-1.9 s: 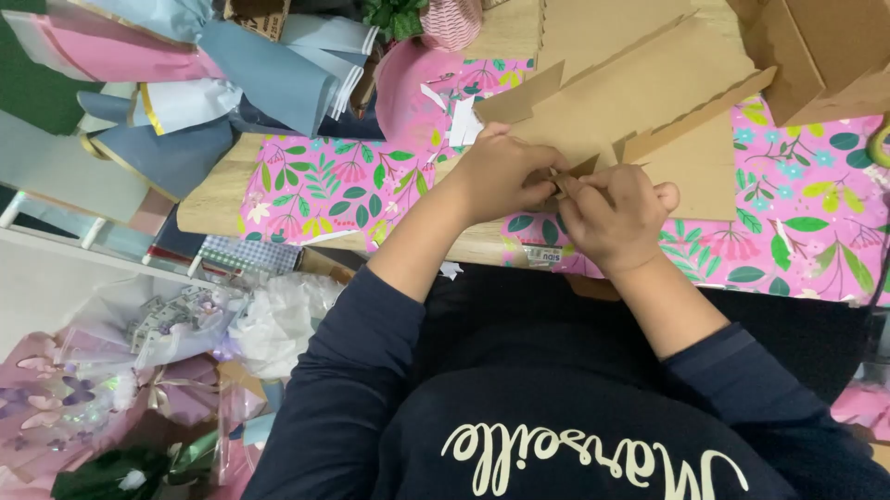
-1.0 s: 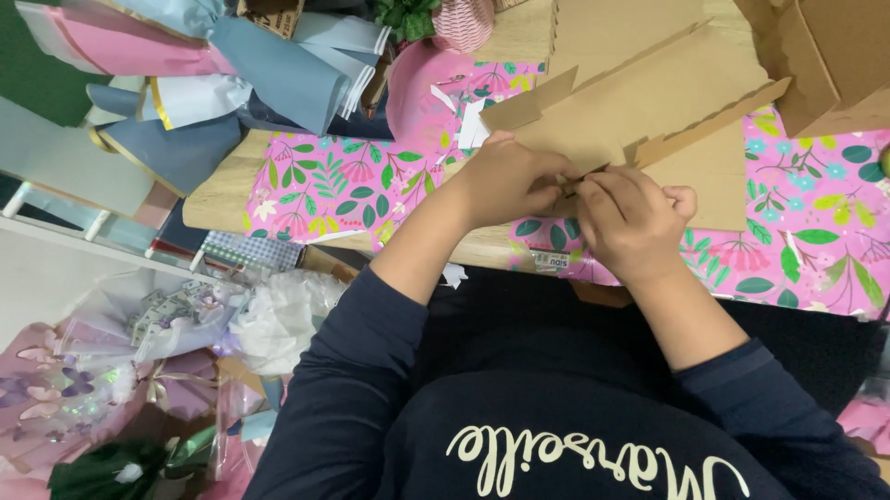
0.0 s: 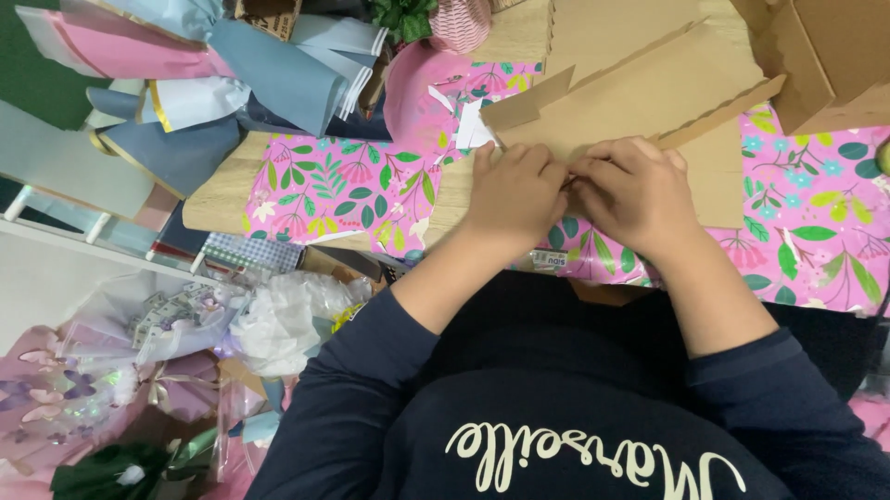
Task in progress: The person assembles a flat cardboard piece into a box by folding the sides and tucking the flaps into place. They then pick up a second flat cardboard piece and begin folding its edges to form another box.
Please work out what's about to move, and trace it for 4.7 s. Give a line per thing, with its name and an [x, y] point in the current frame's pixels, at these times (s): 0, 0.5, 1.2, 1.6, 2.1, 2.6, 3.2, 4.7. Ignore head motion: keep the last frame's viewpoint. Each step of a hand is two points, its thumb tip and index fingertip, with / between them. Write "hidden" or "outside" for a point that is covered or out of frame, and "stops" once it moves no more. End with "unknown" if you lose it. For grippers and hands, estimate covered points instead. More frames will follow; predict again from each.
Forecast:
brown cardboard box with scalloped lid: [627, 106] [626, 108] [576, 138] [574, 124] [588, 112] [584, 116] [577, 118] [569, 102]
left hand: [558, 197]/[554, 179] [562, 189]/[561, 181] [521, 227]/[520, 170] [523, 209]/[522, 199] [528, 203]/[526, 196] [551, 181]/[557, 193] [565, 177]/[580, 184] [583, 178]/[570, 203]
right hand: [578, 185]/[575, 172] [582, 188]/[578, 183] [639, 165]/[628, 190] [591, 195]/[620, 204] [561, 202]/[563, 192] [575, 179]/[578, 187] [608, 171]/[605, 178] [608, 182]/[628, 186]

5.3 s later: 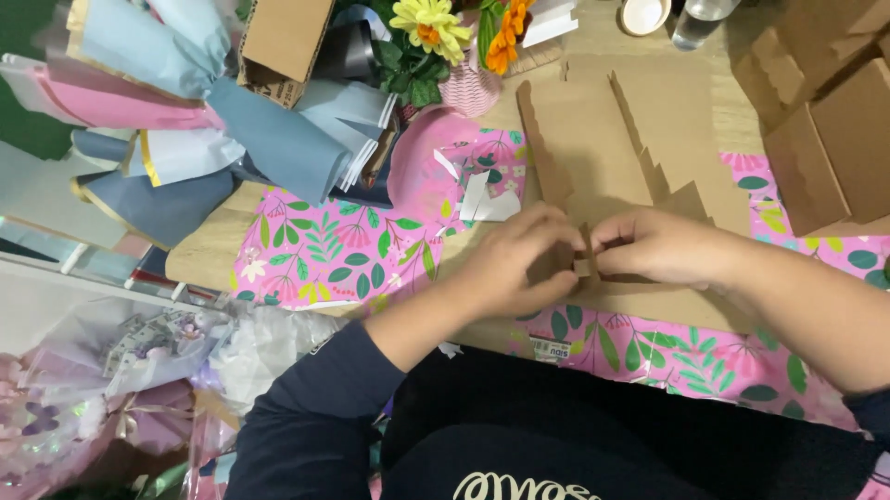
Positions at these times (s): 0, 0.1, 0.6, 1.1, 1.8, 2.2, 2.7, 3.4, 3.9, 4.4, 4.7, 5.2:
brown cardboard box with scalloped lid: [601, 178] [611, 173] [615, 182] [616, 179] [612, 182] [615, 182] [613, 177] [595, 174] [625, 172] [627, 169] [625, 168] [632, 152]
left hand: [572, 273]/[579, 246] [574, 275]/[595, 249] [575, 286]/[589, 268] [588, 269]/[590, 258] [590, 269]/[593, 268] [599, 264]/[590, 262] [596, 253]/[583, 254] [584, 258]/[572, 265] [569, 258]/[577, 228] [583, 196]/[576, 133] [559, 199]/[587, 141] [567, 171]/[570, 168]
right hand: [599, 265]/[607, 276] [598, 269]/[600, 275] [590, 282]/[583, 287] [596, 285]/[595, 287] [600, 279]/[590, 288] [589, 283]/[589, 292] [594, 270]/[579, 278] [657, 225]/[649, 215] [706, 224]/[704, 185] [685, 209]/[702, 153] [684, 209]/[696, 149] [724, 194]/[699, 180]

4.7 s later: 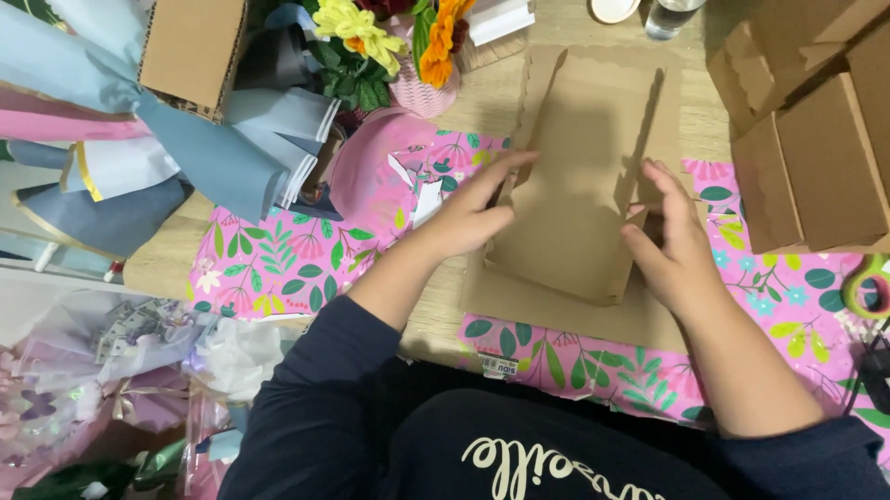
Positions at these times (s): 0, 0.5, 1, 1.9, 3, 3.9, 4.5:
brown cardboard box with scalloped lid: [576, 181] [580, 166] [582, 173] [559, 191] [553, 183] [550, 189] [542, 180]
left hand: [507, 213]/[535, 153] [514, 184]/[517, 181] [519, 189]/[496, 137] [647, 250]/[610, 230] [620, 217]/[606, 202] [622, 212]/[605, 204] [628, 210]/[610, 191]
right hand: [631, 227]/[646, 164] [661, 222]/[645, 199] [665, 215]/[679, 149] [610, 230]/[620, 197] [643, 217]/[655, 195] [648, 210]/[658, 199] [639, 209]/[646, 196]

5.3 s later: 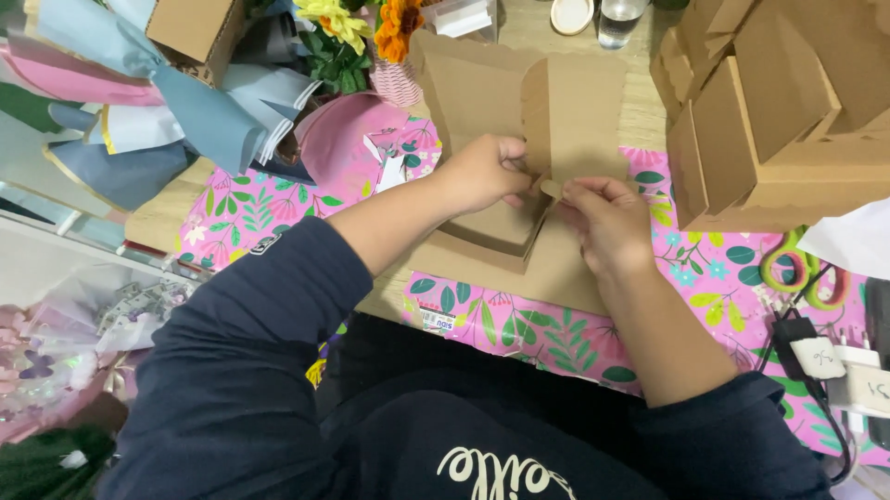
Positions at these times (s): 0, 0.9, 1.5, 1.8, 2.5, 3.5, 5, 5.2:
brown cardboard box with scalloped lid: [487, 156] [493, 151] [494, 150] [492, 150] [512, 130] [476, 124] [550, 139] [559, 160]
left hand: [545, 182]/[546, 176] [546, 179]/[548, 171] [544, 168]/[539, 172] [540, 169]/[541, 169] [552, 154]/[546, 164] [518, 171]/[538, 145] [491, 186]/[526, 132] [440, 110]/[445, 116]
right hand: [568, 186]/[574, 179] [570, 186]/[577, 186] [571, 188]/[578, 176] [571, 191]/[575, 183] [582, 186]/[585, 187] [529, 131]/[559, 133] [591, 154]/[581, 174] [610, 154]/[602, 156]

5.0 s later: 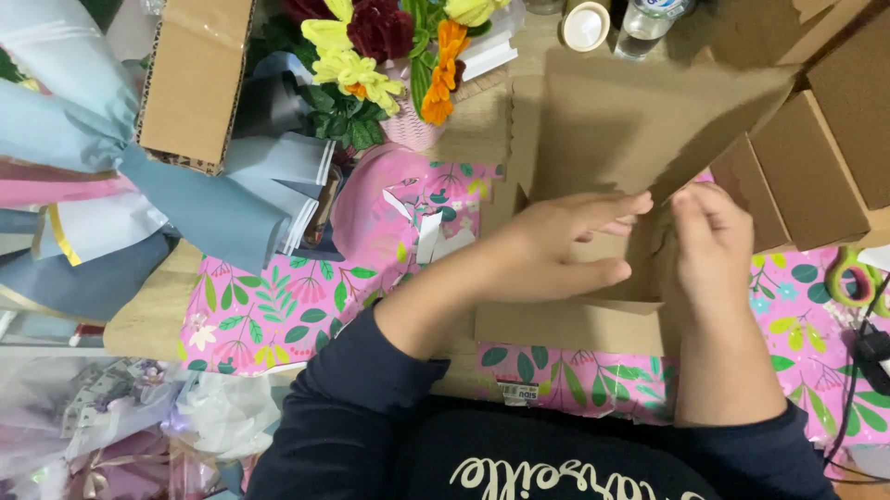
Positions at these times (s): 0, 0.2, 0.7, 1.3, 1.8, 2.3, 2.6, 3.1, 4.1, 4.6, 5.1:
brown cardboard box with scalloped lid: [626, 181] [621, 193] [632, 211] [640, 182] [644, 193] [643, 207] [637, 209] [645, 226] [646, 229] [620, 193] [604, 185]
left hand: [621, 268]/[650, 200] [543, 184]/[548, 191] [539, 231]/[503, 242] [550, 207]/[539, 205] [566, 200]/[561, 210] [570, 210]/[562, 221] [570, 208]/[558, 223] [554, 210]/[548, 229] [582, 258]/[553, 209] [555, 218]/[535, 211] [516, 189]/[519, 201]
right hand: [679, 195]/[672, 217] [684, 185]/[672, 187] [610, 230]/[614, 234] [558, 190]/[561, 204] [590, 192]/[584, 217] [593, 208]/[595, 212] [626, 215]/[596, 216] [607, 213]/[591, 229] [605, 228]/[590, 248] [545, 230]/[546, 245] [543, 241]/[548, 260]

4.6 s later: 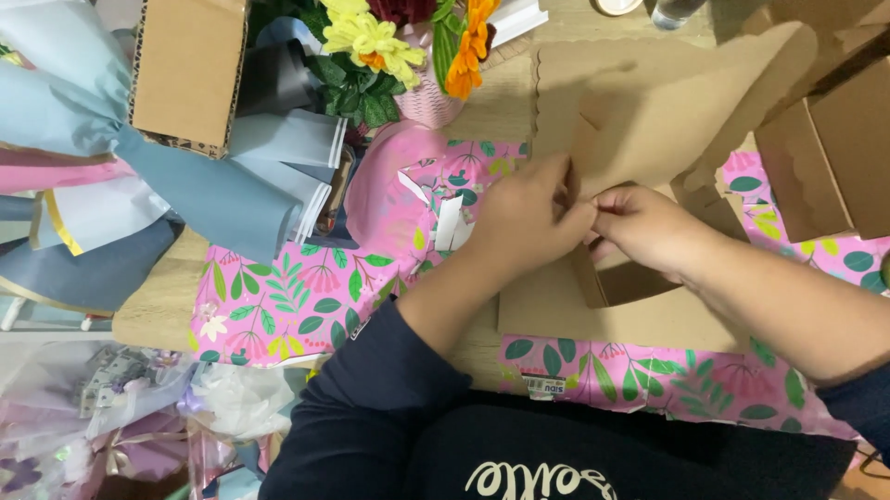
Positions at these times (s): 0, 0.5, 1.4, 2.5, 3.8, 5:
brown cardboard box with scalloped lid: [661, 174] [643, 166] [647, 188] [643, 145] [608, 163] [595, 169]
left hand: [589, 203]/[567, 195] [545, 170]/[548, 183] [569, 174]/[574, 143] [548, 92]/[571, 23] [520, 98]/[541, 65] [626, 151]/[636, 159]
right hand: [572, 214]/[572, 230] [571, 225]/[574, 246] [724, 161]/[741, 114] [787, 79]/[805, 9] [717, 101]/[748, 73] [676, 166]/[680, 168]

